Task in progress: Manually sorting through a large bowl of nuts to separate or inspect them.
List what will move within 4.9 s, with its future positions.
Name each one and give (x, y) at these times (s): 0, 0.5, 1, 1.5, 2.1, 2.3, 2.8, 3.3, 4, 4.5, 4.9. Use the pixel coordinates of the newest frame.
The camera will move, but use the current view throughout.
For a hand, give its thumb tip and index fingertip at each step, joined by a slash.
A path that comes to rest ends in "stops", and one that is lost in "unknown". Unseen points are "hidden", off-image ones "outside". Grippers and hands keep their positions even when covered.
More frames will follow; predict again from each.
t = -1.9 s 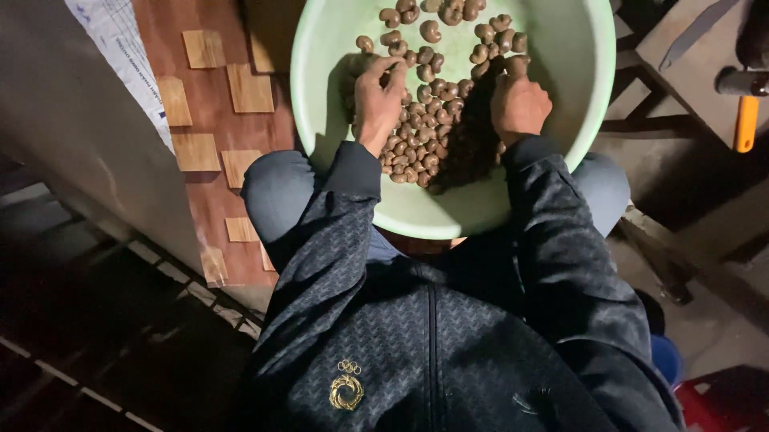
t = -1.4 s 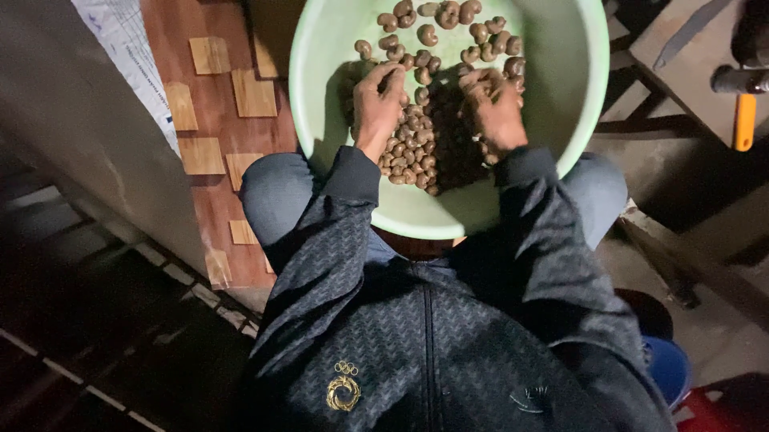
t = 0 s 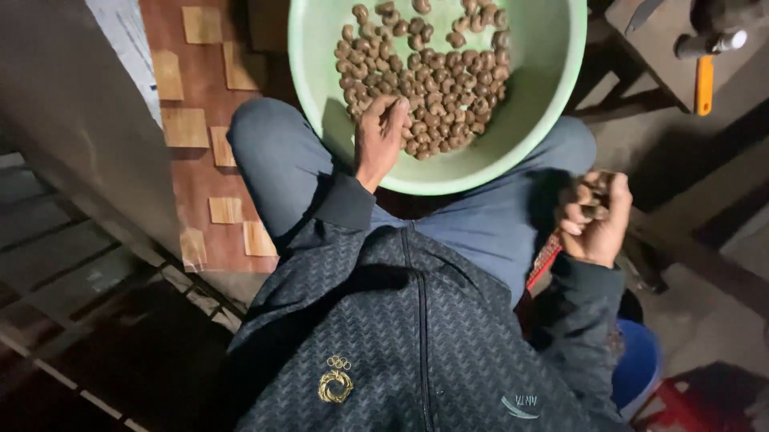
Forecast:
handful of brown cashew nuts: (595, 197) (531, 277) hidden hidden hidden hidden hidden hidden hidden hidden hidden
left hand: (403, 106)/(408, 108) (383, 111)/(388, 114) (376, 101)/(380, 95) (364, 125)/(376, 116) (353, 112)/(367, 96) (354, 115)/(362, 104) (368, 136)/(381, 131) (378, 132)/(380, 131) (373, 132)/(374, 97) (374, 133)/(380, 131) (376, 137)/(380, 135)
right hand: (620, 178)/(595, 180) (547, 257)/(542, 278) (543, 260)/(550, 257) (574, 155)/(576, 140) (482, 164)/(484, 150) stops

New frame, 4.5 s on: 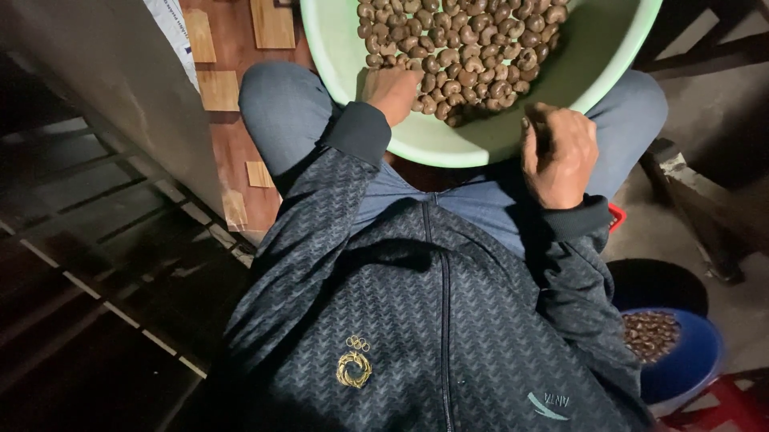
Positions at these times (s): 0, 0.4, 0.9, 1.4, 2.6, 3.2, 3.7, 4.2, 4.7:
handful of brown cashew nuts: hidden hidden hidden hidden hidden hidden hidden (366, 5) (382, 13)
left hand: (405, 87)/(411, 85) (407, 92)/(412, 89) (416, 87)/(418, 77) (411, 58)/(408, 57) outside (409, 11)/outside outside outside outside
right hand: (528, 125)/(534, 110) (528, 126)/(533, 110) (528, 127)/(534, 110) (528, 128)/(535, 113) (524, 130)/(523, 113) (523, 128)/(524, 110) (521, 125)/(522, 105) (464, 105)/(481, 59) (458, 121)/(469, 79)

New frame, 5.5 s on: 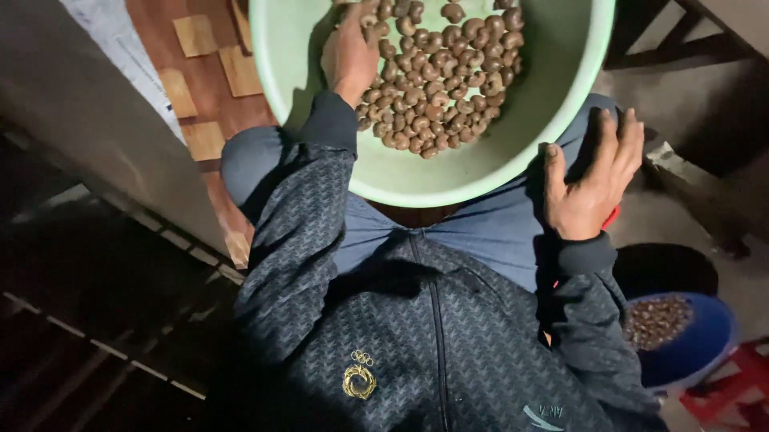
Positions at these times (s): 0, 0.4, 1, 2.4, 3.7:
handful of brown cashew nuts: hidden hidden (325, 65) (314, 59) (406, 109)
left hand: (372, 26)/(372, 0) (364, 20)/(361, 12) (305, 41)/(339, 35) (293, 30)/(312, 29) (428, 95)/(429, 98)
right hand: (547, 145)/(602, 114) (549, 132)/(601, 102) (486, 134)/(491, 102) (389, 112)/(393, 54) (435, 105)/(403, 117)

